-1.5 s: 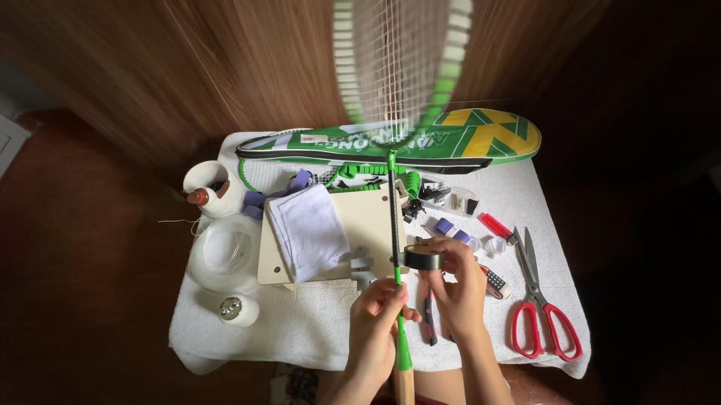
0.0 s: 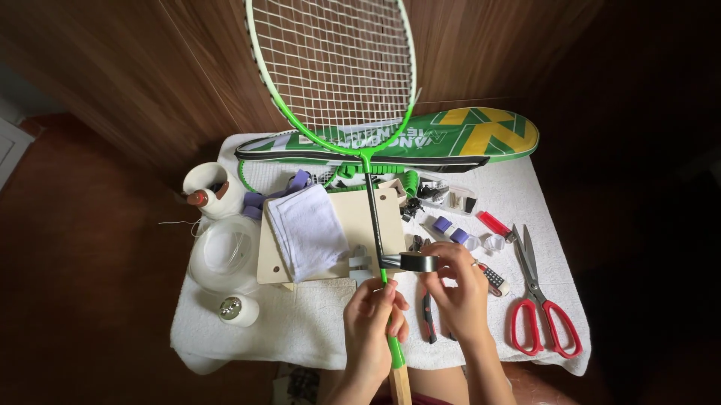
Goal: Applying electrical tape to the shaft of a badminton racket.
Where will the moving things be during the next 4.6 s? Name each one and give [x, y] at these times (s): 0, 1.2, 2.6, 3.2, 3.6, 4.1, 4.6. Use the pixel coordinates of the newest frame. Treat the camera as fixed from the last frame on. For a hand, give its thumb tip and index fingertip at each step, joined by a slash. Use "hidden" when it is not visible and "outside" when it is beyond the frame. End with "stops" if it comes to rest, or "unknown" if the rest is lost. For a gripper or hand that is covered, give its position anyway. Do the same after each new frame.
green and white badminton racket: [366, 159] [379, 156] [392, 150] [394, 143] [397, 146] [378, 146] [375, 153]
left hand: [389, 287]/[395, 286] [378, 285]/[397, 293] [401, 290]/[411, 284] [390, 279]/[408, 283] [392, 285]/[410, 291] [381, 281]/[404, 287] [395, 294]/[394, 295]

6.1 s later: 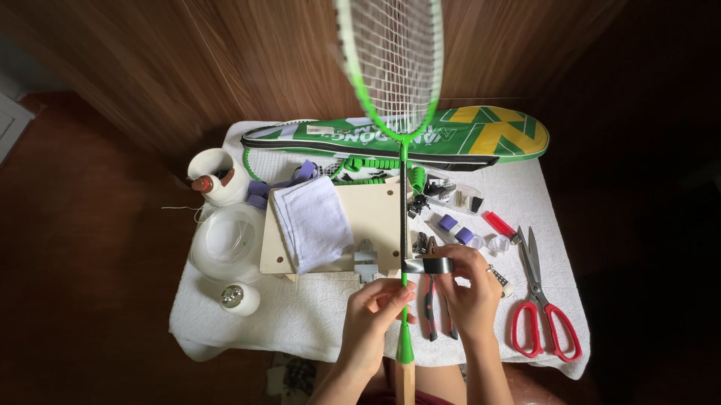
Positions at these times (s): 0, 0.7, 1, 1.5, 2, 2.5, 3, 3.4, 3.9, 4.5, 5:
green and white badminton racket: [403, 145] [398, 148] [415, 149] [404, 145] [411, 151] [389, 145] [417, 122] [389, 133] [395, 142] [400, 145] [394, 149]
roll of black electrical tape: [438, 266] [430, 266] [438, 267] [430, 269] [432, 269] [429, 264] [431, 257] [417, 261] [428, 265] [429, 276] [423, 277]
left hand: [407, 292]/[414, 291] [404, 289]/[426, 289] [423, 305]/[416, 300] [415, 295]/[422, 299] [417, 295]/[431, 301] [401, 285]/[424, 290] [408, 280]/[422, 269] [397, 280]/[412, 278] [394, 286]/[412, 291] [422, 345]/[409, 335] [407, 338]/[409, 346]
right hand: [435, 264]/[448, 253] [427, 265]/[436, 254] [433, 264]/[446, 253] [426, 269]/[438, 254] [430, 264]/[440, 256] [430, 265]/[441, 253] [430, 258]/[443, 247] [424, 263]/[434, 253] [426, 265]/[434, 254] [427, 276]/[437, 265] [428, 281]/[437, 268]

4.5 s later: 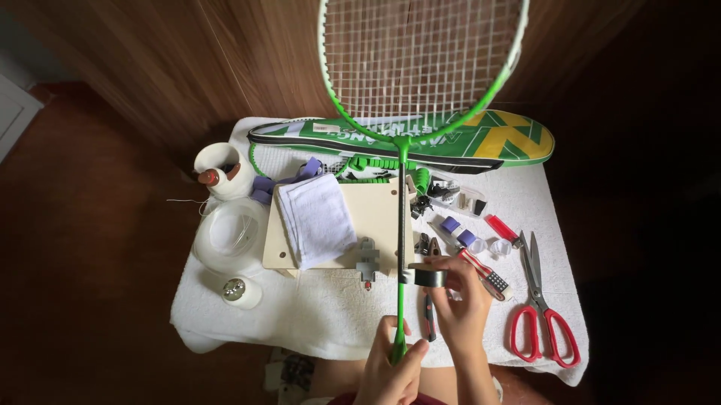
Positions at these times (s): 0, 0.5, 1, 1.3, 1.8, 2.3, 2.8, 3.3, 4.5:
green and white badminton racket: [403, 146] [397, 150] [413, 144] [409, 145] [414, 145] [398, 148] [414, 152] [388, 145] [397, 143]
left hand: [422, 346]/[409, 336] [407, 339]/[409, 346] [399, 331]/[422, 333] [410, 329]/[411, 343] [409, 321]/[415, 332] [394, 321]/[412, 325] [397, 315]/[405, 341] [389, 309]/[414, 325] [391, 307]/[418, 316]
right hand: [429, 277]/[439, 266] [429, 282]/[438, 269] [429, 276]/[440, 265] [420, 272]/[434, 258] [430, 269]/[441, 260] [422, 279]/[425, 261] [423, 270]/[432, 255] [429, 272]/[431, 262] [439, 268]/[434, 256]

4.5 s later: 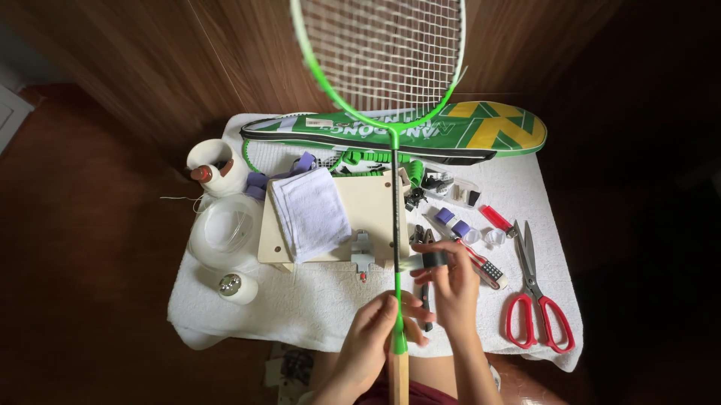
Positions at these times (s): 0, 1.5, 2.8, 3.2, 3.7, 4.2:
green and white badminton racket: [394, 134] [420, 148] [409, 151] [405, 148] [423, 154] [485, 75]
roll of black electrical tape: [434, 259] [456, 271] [426, 274] [420, 276] [432, 276] [447, 241]
left hand: [390, 297]/[417, 305] [410, 313]/[415, 307] [406, 316]/[420, 322] [401, 314]/[423, 314] [410, 323]/[422, 335] [412, 297]/[410, 306]
right hand: [437, 258]/[432, 246] [459, 271]/[466, 259] [428, 278]/[431, 264] [422, 280]/[425, 265] [430, 281]/[438, 253] [440, 234]/[450, 220]

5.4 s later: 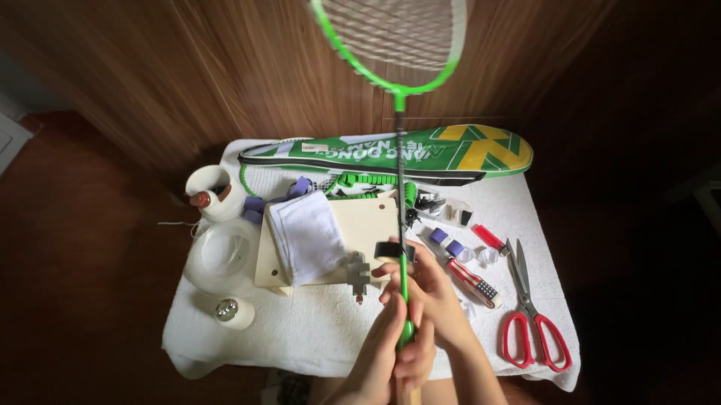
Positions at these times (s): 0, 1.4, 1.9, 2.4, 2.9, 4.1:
green and white badminton racket: [400, 97] [334, 99] [343, 99] [309, 120] hidden [446, 106]
roll of black electrical tape: [393, 251] [382, 256] [364, 291] [421, 262] [387, 266] [382, 280]
left hand: [395, 297]/[414, 321] [381, 279]/[367, 263] [368, 314]/[353, 298] [432, 298]/[426, 268] [405, 320]/[382, 294] [392, 336]/[395, 335]
right hand: [395, 275]/[391, 244] [444, 358]/[450, 330] [430, 354]/[440, 328] [410, 357]/[424, 321] unknown

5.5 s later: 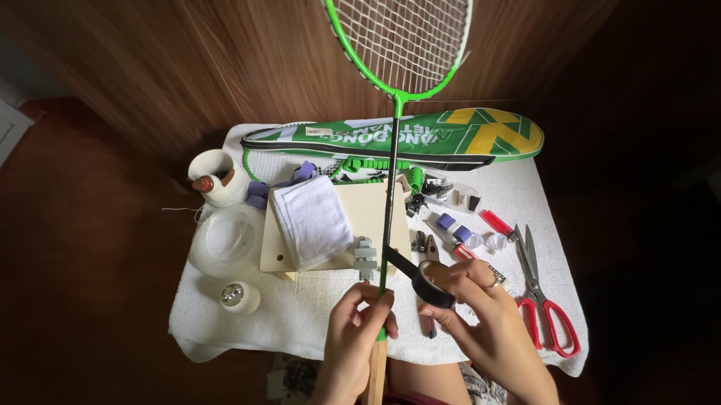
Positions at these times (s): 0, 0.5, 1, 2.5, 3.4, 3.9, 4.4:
green and white badminton racket: [399, 101] [394, 113] [370, 97] [372, 97] [387, 112] [389, 110] [404, 106]
roll of black electrical tape: [435, 285] [426, 297] [446, 295] [454, 281] [456, 286] [443, 284] [441, 284]
left hand: [390, 299]/[390, 301] [398, 290]/[375, 300] [391, 292]/[401, 288] [378, 293]/[398, 292] [396, 303]/[405, 310] [386, 301]/[405, 323] [390, 305]/[409, 311]
right hand: [426, 315]/[433, 290] [415, 330]/[420, 302] [435, 324]/[439, 300] [450, 308]/[453, 293] [458, 308]/[454, 285] [446, 304]/[442, 283] [443, 303]/[440, 284]

